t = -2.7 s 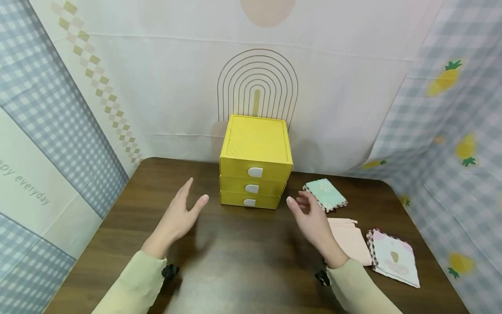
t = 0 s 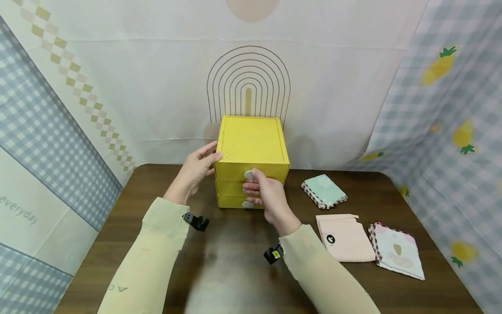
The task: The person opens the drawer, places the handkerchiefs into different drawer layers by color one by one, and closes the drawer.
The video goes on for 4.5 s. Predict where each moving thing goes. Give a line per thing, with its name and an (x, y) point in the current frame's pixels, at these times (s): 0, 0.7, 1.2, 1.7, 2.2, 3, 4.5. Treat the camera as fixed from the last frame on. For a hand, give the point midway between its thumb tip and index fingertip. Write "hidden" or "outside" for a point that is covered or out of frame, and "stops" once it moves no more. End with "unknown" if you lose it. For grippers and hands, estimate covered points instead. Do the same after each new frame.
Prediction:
yellow plastic drawer with white handle: (252, 172) (250, 179) (250, 188) (251, 195) (250, 196) (244, 199) (244, 199)
right hand: (251, 174) (252, 184) (252, 199) (252, 212) (255, 214) (314, 202) (339, 191)

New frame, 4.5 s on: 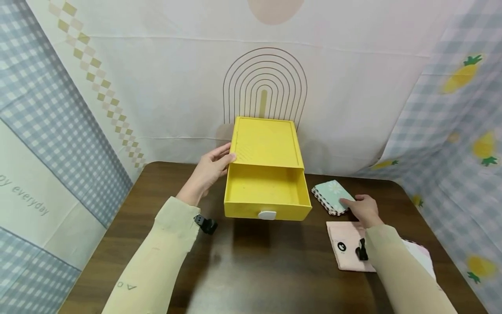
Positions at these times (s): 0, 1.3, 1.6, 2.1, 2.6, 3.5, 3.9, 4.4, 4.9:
mint green daisy handkerchief: (333, 196) (343, 196) (349, 195) (346, 179) (326, 161) (263, 178) (262, 186) (260, 188) (266, 187)
right hand: (350, 197) (355, 190) (361, 187) (361, 162) (342, 143) (276, 168) (274, 177) (280, 184) (284, 175)

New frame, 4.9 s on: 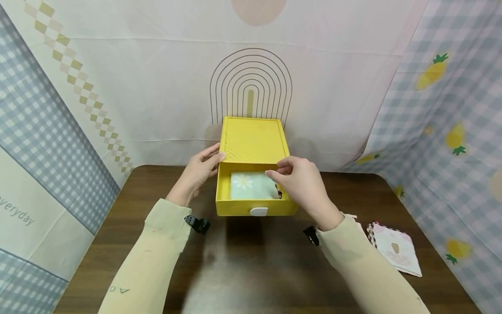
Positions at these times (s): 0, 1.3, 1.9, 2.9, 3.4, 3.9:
yellow plastic drawer with white handle: (256, 201) (256, 201) (260, 200) (258, 191) (256, 177) (254, 171)
right hand: (273, 171) (284, 214) (261, 217) (257, 203) (256, 186) (256, 176)

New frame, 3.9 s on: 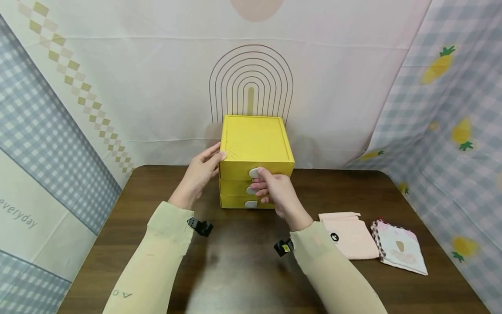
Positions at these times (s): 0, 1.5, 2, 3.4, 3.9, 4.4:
yellow plastic drawer with white handle: (245, 188) (253, 189) (252, 190) (255, 199) (254, 202) (255, 207)
right hand: (257, 175) (254, 191) (254, 192) (255, 210) (255, 217) (255, 225)

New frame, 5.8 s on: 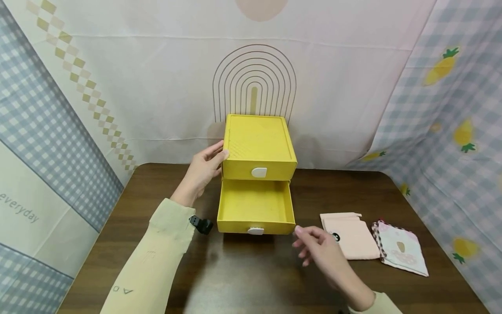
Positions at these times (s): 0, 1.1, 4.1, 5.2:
white and pink patterned handkerchief: (401, 248) (401, 248) (405, 235) (323, 200)
right hand: (296, 232) (380, 223) (419, 224) (329, 191)

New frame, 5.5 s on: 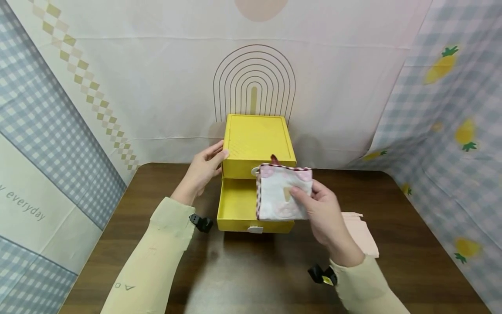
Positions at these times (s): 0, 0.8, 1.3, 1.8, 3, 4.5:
yellow plastic drawer with white handle: (249, 208) (249, 208) (249, 208) (249, 208) (249, 208) (256, 220)
white and pink patterned handkerchief: (284, 192) (245, 194) (247, 199) (250, 200) stops
right hand: (293, 183) (251, 188) (255, 197) (264, 193) (255, 218) (255, 230)

